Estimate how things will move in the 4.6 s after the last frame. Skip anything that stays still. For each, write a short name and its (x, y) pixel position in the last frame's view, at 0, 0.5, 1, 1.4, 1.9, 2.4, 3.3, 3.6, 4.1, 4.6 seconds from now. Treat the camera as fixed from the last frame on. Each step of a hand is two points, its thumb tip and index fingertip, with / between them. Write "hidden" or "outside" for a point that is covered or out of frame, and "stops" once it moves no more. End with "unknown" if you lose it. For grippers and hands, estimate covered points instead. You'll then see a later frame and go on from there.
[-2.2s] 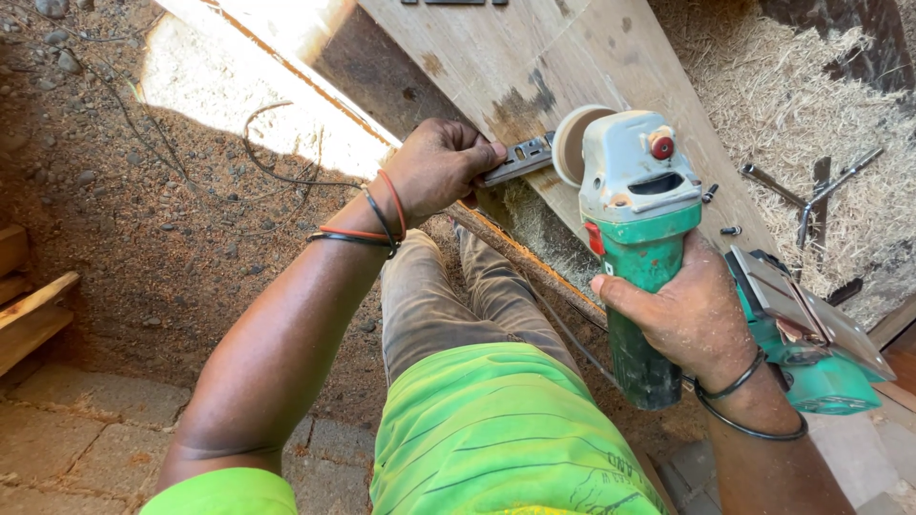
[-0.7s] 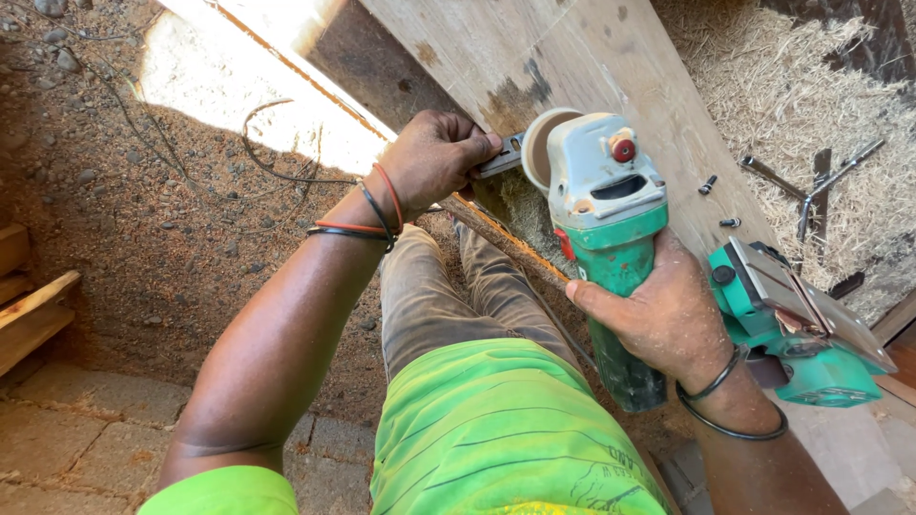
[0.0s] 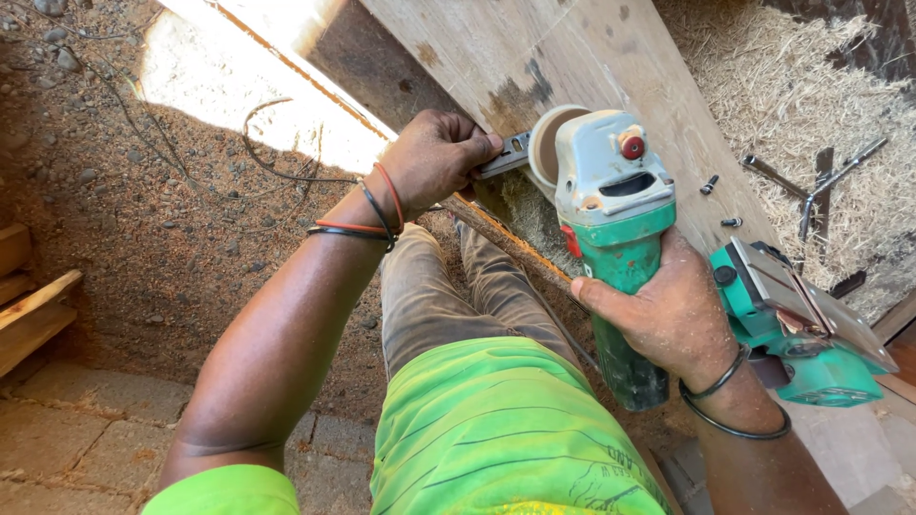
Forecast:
green and silver angle grinder: (618, 246) (631, 241) (655, 237) (647, 236) (641, 236) (647, 235) (602, 255) (592, 257) (607, 254) (628, 250)
slotted metal planer blade with holder: (507, 153) (510, 154) (516, 152) (513, 151) (513, 150) (513, 150) (497, 157) (489, 165) (502, 156) (510, 155)
right hand: (577, 287)/(618, 211) (590, 282)/(624, 211) (610, 275)/(643, 206) (604, 277)/(637, 206) (599, 276)/(628, 209) (604, 276)/(635, 207) (565, 293)/(610, 207) (555, 298)/(595, 211) (570, 293)/(609, 211) (587, 289)/(620, 219)

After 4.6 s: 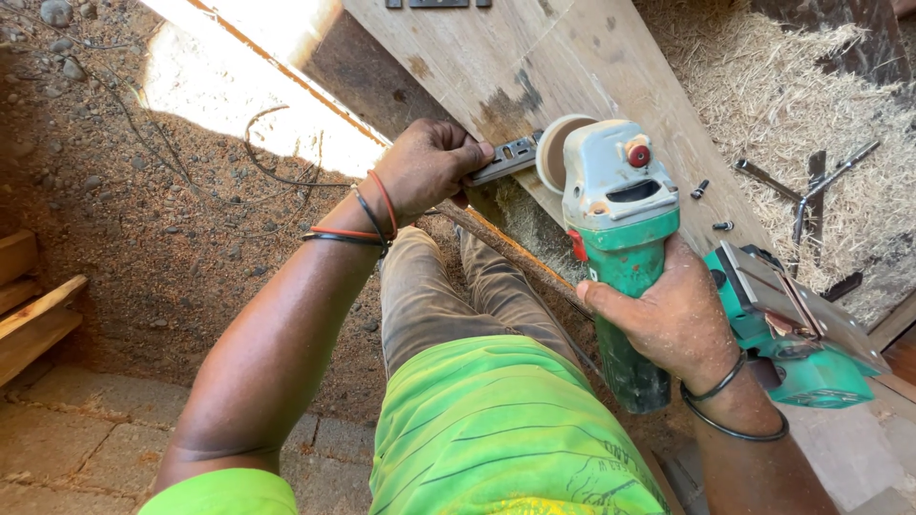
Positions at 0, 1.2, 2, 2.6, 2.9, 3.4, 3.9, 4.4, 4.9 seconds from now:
green and silver angle grinder: (623, 252) (646, 242) (613, 248) (635, 245) (639, 244) (610, 251) (599, 252) (629, 244) (723, 237)
slotted metal planer blade with holder: (505, 159) (507, 156) (499, 156) (503, 155) (503, 154) (497, 155) (493, 157) (499, 152) (529, 96)
left hand: (494, 147)/(483, 174) (491, 147)/(478, 173) (488, 145)/(476, 171) (488, 145)/(474, 173) (486, 144)/(476, 171) (485, 143)/(476, 169) (486, 142)/(476, 170) (483, 141)/(476, 165) (511, 118)/(509, 123)
right hand: (583, 290)/(615, 221) (603, 280)/(632, 210) (575, 287)/(611, 211) (595, 279)/(622, 213) (597, 278)/(625, 210) (571, 289)/(603, 215) (564, 290)/(600, 208) (590, 278)/(613, 212) (678, 256)/(695, 211)

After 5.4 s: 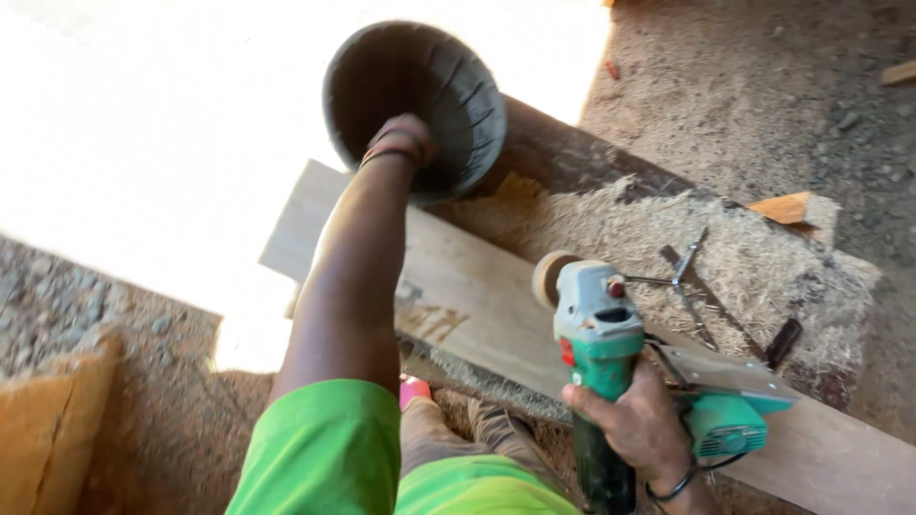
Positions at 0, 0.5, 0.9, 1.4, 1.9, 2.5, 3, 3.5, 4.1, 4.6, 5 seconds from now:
green and silver angle grinder: (601, 369) (619, 384) (630, 396) (623, 393) (625, 392) (624, 387) (643, 350) (597, 367) (623, 364) (650, 370) (670, 236)
slotted metal planer blade with holder: (414, 239) (411, 157) (410, 383) (402, 479) (405, 483) (440, 367) (444, 293) stops
left hand: (424, 149)/(422, 144) (422, 173)/(419, 154) (388, 387)/(392, 362) (368, 486)/(374, 446) (371, 495)/(377, 448) (427, 374)/(433, 347) (469, 331)/(455, 311) (593, 367)/(586, 359) (595, 498)/(547, 424) (592, 456)/(613, 441) (544, 450)/(542, 436)
right hand: (568, 391)/(579, 351) (592, 399)/(600, 366) (602, 410)/(609, 378) (596, 412)/(607, 374) (597, 408)/(611, 374) (599, 400)/(606, 370) (636, 358)/(616, 328) (594, 391)/(591, 347) (622, 392)/(606, 344) (675, 407)/(622, 333) (654, 225)/(654, 205)

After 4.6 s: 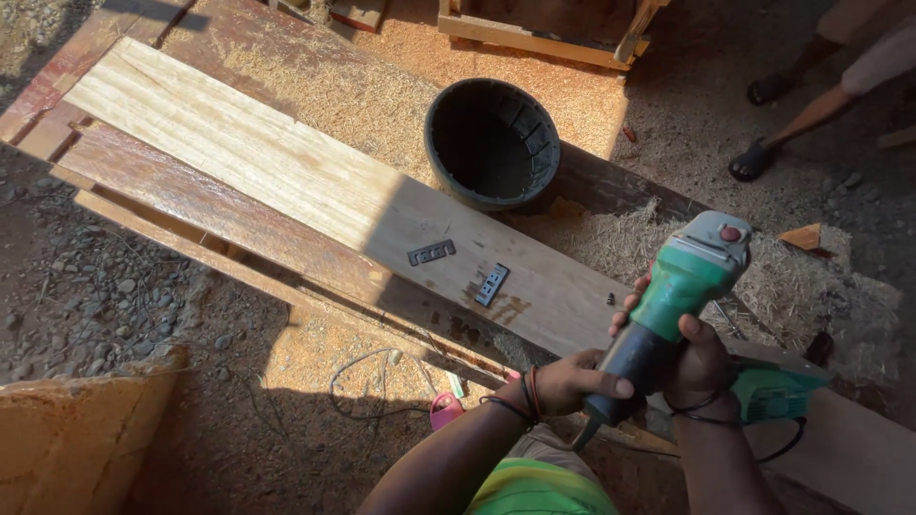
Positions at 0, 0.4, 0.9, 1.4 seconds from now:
green and silver angle grinder: (670, 306) (684, 211) (656, 144) (603, 181)
left hand: (624, 380)/(643, 383) (582, 414)/(579, 406) (459, 454)/(456, 450) (423, 460)/(426, 442)
right hand: (688, 319)/(644, 278) (669, 201)/(669, 190) (626, 158)/(661, 151) (590, 201)/(620, 174)

